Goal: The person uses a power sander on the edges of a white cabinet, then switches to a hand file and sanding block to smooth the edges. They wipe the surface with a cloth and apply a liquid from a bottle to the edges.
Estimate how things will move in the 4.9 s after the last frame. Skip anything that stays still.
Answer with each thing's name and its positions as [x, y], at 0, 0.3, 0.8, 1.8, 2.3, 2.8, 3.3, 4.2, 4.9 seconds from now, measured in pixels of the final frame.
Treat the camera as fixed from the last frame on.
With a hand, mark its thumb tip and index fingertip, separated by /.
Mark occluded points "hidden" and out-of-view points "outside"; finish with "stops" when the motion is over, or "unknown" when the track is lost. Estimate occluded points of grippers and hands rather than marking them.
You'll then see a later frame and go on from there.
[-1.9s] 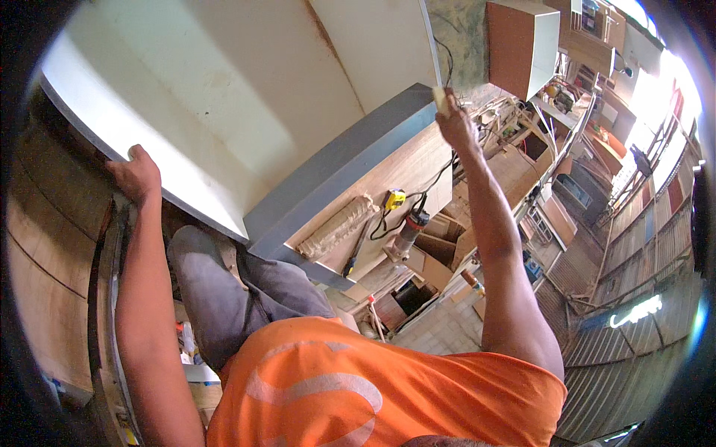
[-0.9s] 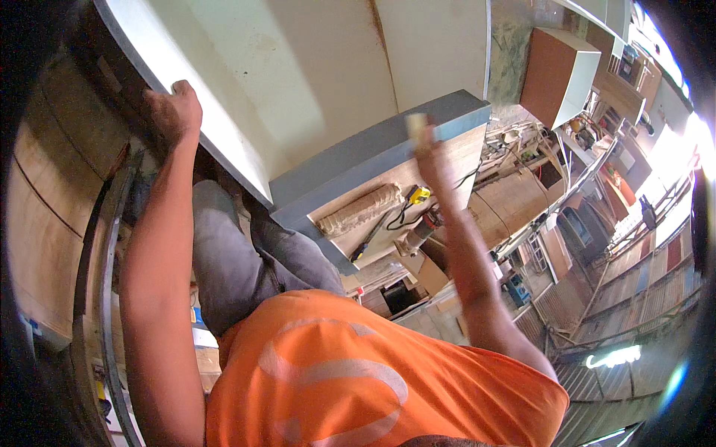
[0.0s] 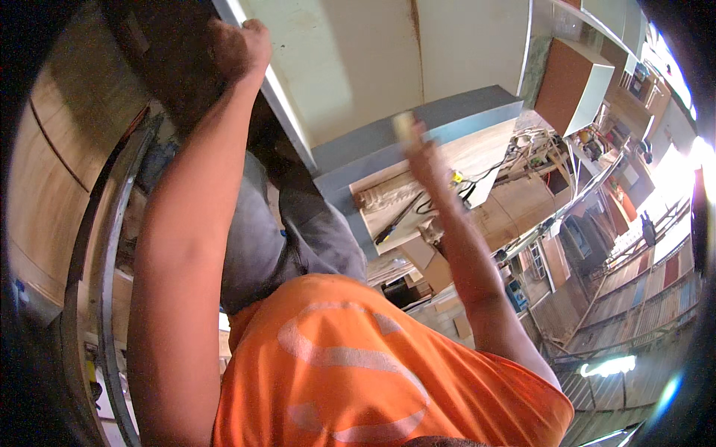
wooden sanding block with dark red sandpaper: [407, 133] [362, 159] [324, 189] [488, 141] [478, 142] [480, 140] [472, 133] [511, 104] [507, 94]
left hand: [245, 22]/[224, 28] [250, 21]/[228, 28] [251, 21]/[231, 23] [385, 156]/[387, 130] [451, 122]/[460, 103] [490, 109]/[500, 95] [502, 96]/[504, 97] [515, 44]/[510, 37] [515, 44]/[509, 38]
right hand: [405, 155]/[409, 132] [360, 181]/[368, 149] [335, 202]/[348, 168] [493, 145]/[491, 141] [485, 146]/[481, 141] [485, 142]/[483, 140] [476, 135]/[473, 134] [520, 113]/[508, 99] [511, 98]/[503, 100]

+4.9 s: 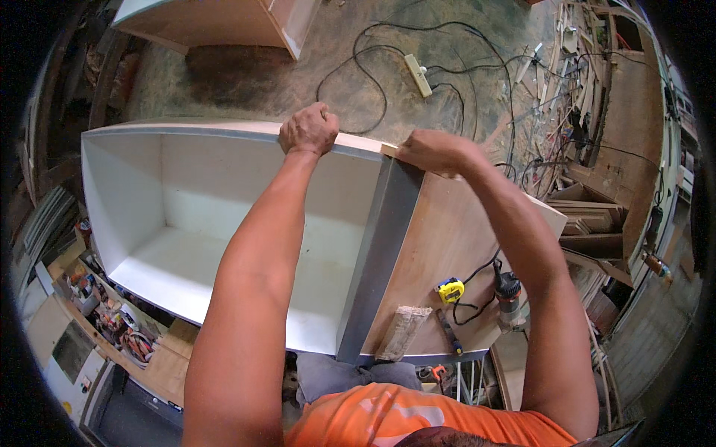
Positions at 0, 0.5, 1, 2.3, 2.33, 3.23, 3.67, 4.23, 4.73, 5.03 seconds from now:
wooden sanding block with dark red sandpaper: [401, 153] [407, 153] [443, 132] [419, 151] [433, 152] [461, 211] [441, 213] [371, 307] [352, 371] [352, 371]
left hand: [325, 115]/[324, 110] [321, 118]/[319, 112] [321, 117]/[320, 108] [323, 116]/[323, 109] [323, 116]/[322, 109] [361, 193]/[362, 179] [363, 353]/[344, 338] [357, 363]/[344, 351] [339, 352]/[334, 347] [330, 353]/[326, 347]
right hand: [401, 156]/[413, 156] [395, 149]/[409, 151] [444, 105]/[427, 124] [411, 142]/[422, 149] [416, 139]/[426, 147] [470, 205]/[473, 191] [429, 208]/[437, 180] [366, 312]/[361, 294] [350, 370]/[346, 359] [349, 369]/[340, 358]

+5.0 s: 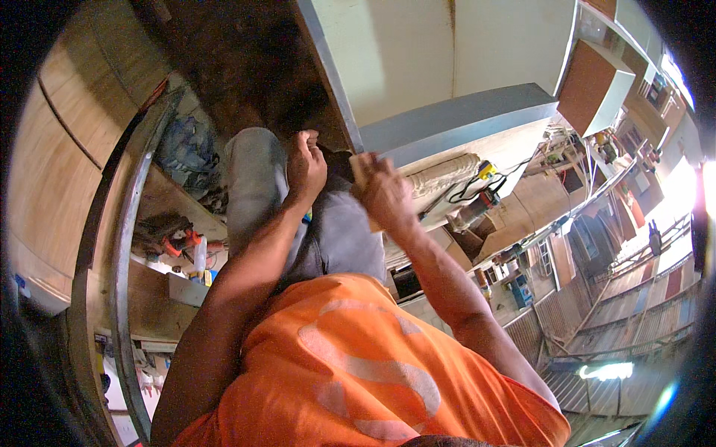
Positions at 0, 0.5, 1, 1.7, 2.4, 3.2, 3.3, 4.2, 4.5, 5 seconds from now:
wooden sanding block with dark red sandpaper: [365, 188] [461, 125] [477, 117] [544, 107] [510, 118] [393, 160] [366, 172] [490, 115] [504, 111] [511, 107]
left hand: [313, 145]/[313, 134] [368, 169]/[377, 148] [458, 138]/[466, 115] [464, 138]/[473, 125] [393, 163]/[403, 142] [307, 148]/[305, 136] [312, 148]/[311, 137] [443, 149]/[447, 122] [475, 151]/[478, 115] [471, 137]/[482, 119]
right hand: [357, 182]/[362, 160] [445, 137]/[459, 121] [476, 126]/[480, 108] [536, 113]/[539, 101] [475, 130]/[484, 119] [390, 161]/[401, 137] [364, 182]/[374, 155] [484, 129]/[494, 115] [504, 122]/[507, 107] [511, 115]/[516, 97]

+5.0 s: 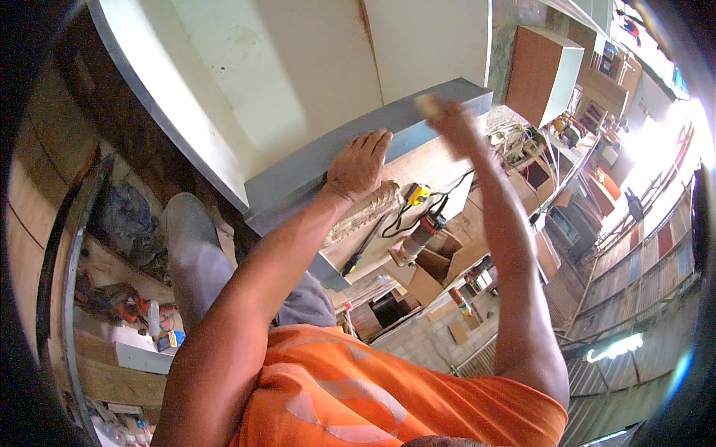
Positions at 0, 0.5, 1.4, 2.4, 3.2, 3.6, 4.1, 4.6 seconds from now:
wooden sanding block with dark red sandpaper: [431, 110] [424, 118] [237, 246] [389, 304] [330, 341] [515, 284] [510, 102] [514, 190]
left hand: [380, 159]/[389, 135] [306, 195]/[312, 176] [212, 232]/[212, 224] [372, 131]/[375, 107] [419, 91]/[427, 70] [342, 148]/[338, 129] [357, 156]/[355, 138] [354, 155]/[355, 133]
right hand: [431, 120]/[435, 97] [420, 128]/[424, 112] [292, 208]/[295, 179] [333, 250]/[356, 247] [292, 314]/[285, 305] [407, 214]/[425, 198] [467, 88]/[472, 83] [432, 151]/[451, 137]

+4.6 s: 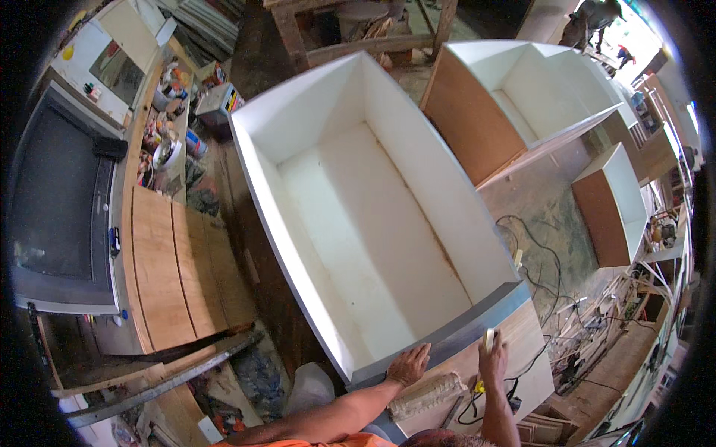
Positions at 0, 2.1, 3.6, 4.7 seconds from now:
wooden sanding block with dark red sandpaper: [490, 341] [497, 370] stops
left hand: [427, 358]/[427, 343] [244, 355]/[247, 356] [181, 161]/[184, 168] [203, 86]/[204, 93]
right hand: [482, 344]/[498, 330] [303, 332]/[317, 338] [122, 7]/[125, 11] outside

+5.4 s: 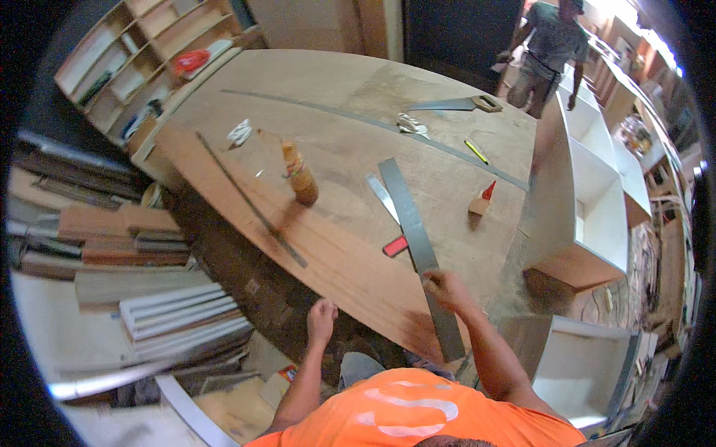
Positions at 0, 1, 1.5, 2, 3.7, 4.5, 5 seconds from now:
small white cloth: [412, 124] [382, 149] [441, 390] outside hidden [601, 439] [606, 436]
clear bottle with orange cap: outside outside outside outside [528, 423] [555, 420] [564, 423]
left hand: [329, 304]/[332, 310] [347, 229]/[345, 232] [347, 280]/[351, 277] [424, 345]/[424, 337] outside [580, 441]/[582, 435] [585, 437]/[587, 432]
right hand: [424, 284]/[425, 275] [386, 168]/[388, 167] [444, 374]/[437, 371] outside [556, 444]/[551, 438] [591, 435]/[590, 430] [597, 434]/[596, 430]

